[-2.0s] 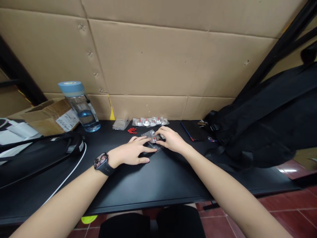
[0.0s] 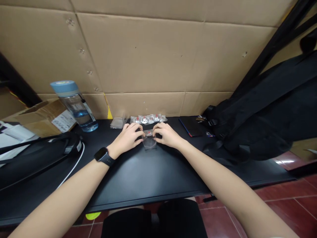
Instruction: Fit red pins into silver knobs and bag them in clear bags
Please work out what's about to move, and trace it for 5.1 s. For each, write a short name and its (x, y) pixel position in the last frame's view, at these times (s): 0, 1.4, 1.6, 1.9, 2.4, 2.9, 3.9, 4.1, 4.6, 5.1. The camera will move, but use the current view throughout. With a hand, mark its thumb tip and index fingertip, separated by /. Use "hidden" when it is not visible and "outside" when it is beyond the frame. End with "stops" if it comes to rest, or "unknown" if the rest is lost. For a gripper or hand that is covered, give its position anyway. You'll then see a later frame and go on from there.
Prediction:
small clear plastic bag: (149, 139) (148, 130) (148, 132) (148, 134) (149, 134) (146, 133) (146, 133) (147, 132) (152, 125) (146, 120)
silver knob pair with red pins: (148, 134) (148, 131) (148, 132) (148, 134) (149, 134) (146, 133) (147, 133) (147, 132) (152, 125) (148, 120)
left hand: (142, 139)/(144, 138) (142, 133)/(139, 136) (142, 134)/(140, 132) (144, 135)/(147, 131) (144, 135)/(147, 133) (142, 136)/(143, 134) (141, 132)/(141, 136) (142, 135)/(142, 136) (142, 140)/(145, 138) (141, 140)/(146, 139)
right hand: (155, 139)/(154, 138) (155, 131)/(155, 125) (154, 132)/(152, 127) (153, 133)/(150, 132) (154, 135)/(149, 131) (153, 135)/(150, 133) (151, 134)/(150, 135) (151, 132)/(151, 133) (157, 123)/(156, 126) (153, 116)/(154, 118)

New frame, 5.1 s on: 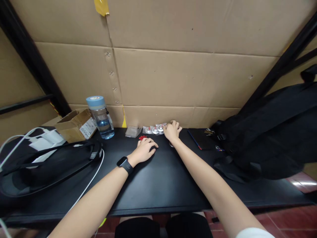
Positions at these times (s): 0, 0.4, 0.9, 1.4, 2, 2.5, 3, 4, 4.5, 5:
round silver knob: hidden hidden hidden (172, 141) (172, 141) (166, 140) (160, 144) stops
small red pin: hidden hidden hidden (145, 139) (148, 142) (157, 143) (158, 144) stops
left hand: (155, 149)/(158, 148) (155, 151)/(159, 148) (149, 145)/(151, 145) (143, 141)/(144, 140) (148, 142)/(148, 144) (157, 143)/(157, 145) (161, 145)/(161, 147) (163, 144)/(161, 143) stops
right hand: (165, 126)/(165, 128) (166, 127)/(168, 124) (170, 132)/(170, 129) (173, 147)/(171, 138) (173, 146)/(172, 139) (167, 147)/(167, 138) (163, 151)/(162, 141) (164, 149)/(164, 140) (164, 150)/(164, 140) (163, 150)/(165, 142)

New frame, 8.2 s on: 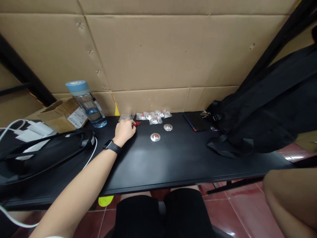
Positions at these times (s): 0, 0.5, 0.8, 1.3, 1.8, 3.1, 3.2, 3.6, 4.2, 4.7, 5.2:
round silver knob: (168, 128) (168, 128) (168, 128) (167, 128) (167, 128) (166, 128) (166, 127) (167, 126) (159, 123) (154, 126) (154, 127)
small red pin: hidden hidden (135, 124) (136, 125) (137, 126) (143, 124) (143, 125) (146, 126) (152, 128) stops
left hand: (133, 127)/(136, 125) (134, 126)/(135, 126) (135, 126)/(135, 125) (136, 127)/(135, 124) (136, 127)/(136, 127) (143, 125)/(145, 124) (143, 126)/(145, 125) (146, 126)/(147, 127) (153, 127)/(153, 128) stops

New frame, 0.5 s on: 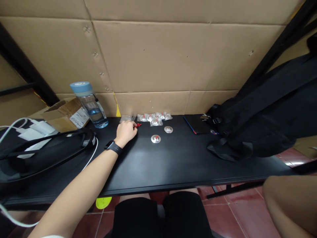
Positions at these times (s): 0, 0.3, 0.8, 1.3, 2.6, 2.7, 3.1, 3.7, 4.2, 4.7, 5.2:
round silver knob: (168, 130) (168, 130) (168, 130) (167, 130) (167, 130) (167, 129) (167, 128) (160, 125) (155, 128) stops
small red pin: hidden (136, 125) (137, 126) (137, 127) (144, 125) (144, 126) (147, 128) (153, 129) stops
left hand: (135, 128)/(136, 127) (136, 128)/(136, 126) (137, 128)/(136, 125) (136, 128)/(137, 128) (144, 127)/(146, 125) (144, 127)/(145, 126) (147, 127)/(147, 128) (153, 129)/(154, 130) (154, 129)/(155, 129) (154, 128)/(154, 129) (157, 131)/(156, 129)

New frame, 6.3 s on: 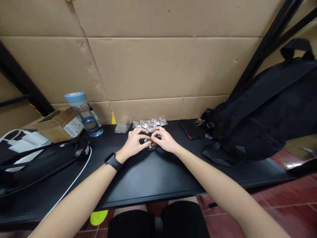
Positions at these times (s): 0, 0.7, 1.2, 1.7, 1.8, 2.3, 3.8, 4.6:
round silver knob: (151, 147) (151, 146) (150, 137) (149, 138) (149, 138) (151, 137) stops
small red pin: hidden (152, 143) (152, 137) (151, 138) (152, 138) (154, 137) stops
small red pin: (149, 139) (142, 136) (146, 137) stops
left hand: (150, 142)/(151, 140) (143, 137)/(144, 138) (146, 137)/(146, 138) (149, 138)/(148, 138) (149, 138)/(148, 138) (142, 134)/(139, 129) (125, 125)/(126, 124) (121, 123)/(120, 125)
right hand: (151, 138)/(151, 140) (152, 145)/(151, 145) (152, 136)/(153, 137) (150, 137)/(152, 136) (150, 137)/(151, 133) (150, 143)/(149, 133) stops

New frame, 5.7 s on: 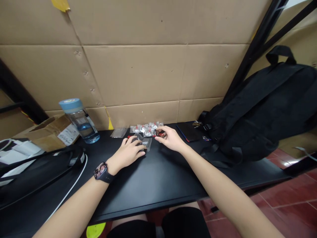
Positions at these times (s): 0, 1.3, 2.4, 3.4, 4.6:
round silver knob: (160, 134) (158, 147) (151, 142) (150, 142) (149, 142)
round silver knob: (158, 134) (157, 147) (150, 142) (149, 142) (148, 143)
small clear plastic bag: (145, 143) (148, 145) (150, 149) (149, 144) (148, 143)
left hand: (144, 152)/(147, 150) (148, 161)/(157, 158) (148, 165)/(155, 159) (144, 144)/(143, 144) (143, 144)/(141, 148)
right hand: (156, 138)/(155, 132) (159, 155)/(156, 148) (151, 145)/(150, 140) (155, 145)/(155, 145) (153, 142)/(155, 145)

